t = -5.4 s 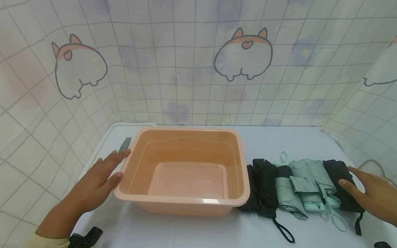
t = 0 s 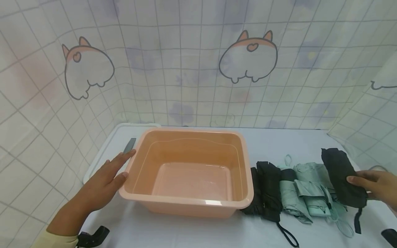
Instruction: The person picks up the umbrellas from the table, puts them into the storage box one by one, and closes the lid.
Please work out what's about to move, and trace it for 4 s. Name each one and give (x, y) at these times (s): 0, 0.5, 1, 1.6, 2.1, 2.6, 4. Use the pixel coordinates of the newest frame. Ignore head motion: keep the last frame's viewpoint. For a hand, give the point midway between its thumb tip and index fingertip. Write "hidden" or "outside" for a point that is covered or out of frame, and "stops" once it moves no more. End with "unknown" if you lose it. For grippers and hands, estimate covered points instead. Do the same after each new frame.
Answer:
black folded umbrella: hidden hidden (336, 173) (332, 169) (326, 167) (323, 165) (308, 159)

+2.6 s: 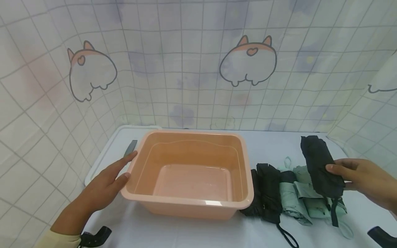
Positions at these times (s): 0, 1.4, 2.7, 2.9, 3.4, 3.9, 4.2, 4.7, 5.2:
black folded umbrella: (322, 167) (307, 160) (287, 158) (285, 158) (279, 156) (274, 156) (270, 156) (263, 158) (257, 158)
right hand: (323, 164) (307, 157) (288, 154) (285, 154) (279, 152) (273, 152) (270, 152) (262, 154) (257, 155)

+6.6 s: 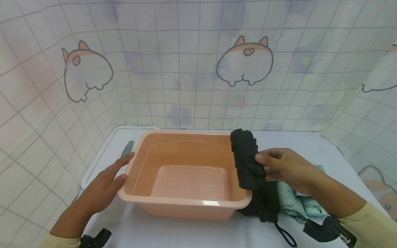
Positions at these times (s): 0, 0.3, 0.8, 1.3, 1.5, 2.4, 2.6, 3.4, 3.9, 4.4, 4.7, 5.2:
black folded umbrella: (247, 159) (227, 169) (197, 188) stops
right hand: (252, 155) (250, 157) (260, 156) (277, 156) (283, 157) (306, 162) (310, 163) (324, 165) (328, 169) (327, 177) (326, 181) (327, 186)

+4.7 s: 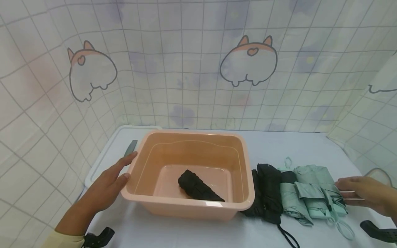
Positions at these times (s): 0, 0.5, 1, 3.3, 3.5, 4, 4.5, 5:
mint green folded umbrella with black markings: (328, 189) (328, 189) (330, 190) (331, 171) (329, 170) (325, 166) (323, 164) (316, 164)
right hand: (330, 183) (332, 188) (329, 191) (335, 170) (333, 168) (329, 164) (326, 160) (320, 157)

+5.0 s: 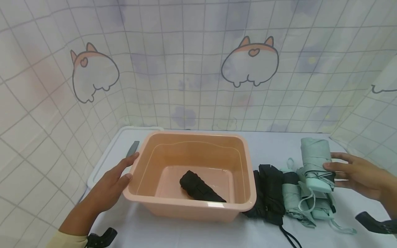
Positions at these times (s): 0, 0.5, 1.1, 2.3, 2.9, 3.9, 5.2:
mint green folded umbrella with black markings: (318, 164) (311, 162) (304, 161) (290, 158) (283, 156) (271, 155) (254, 159)
right hand: (323, 158) (315, 156) (307, 154) (294, 150) (288, 149) (275, 147) (259, 150)

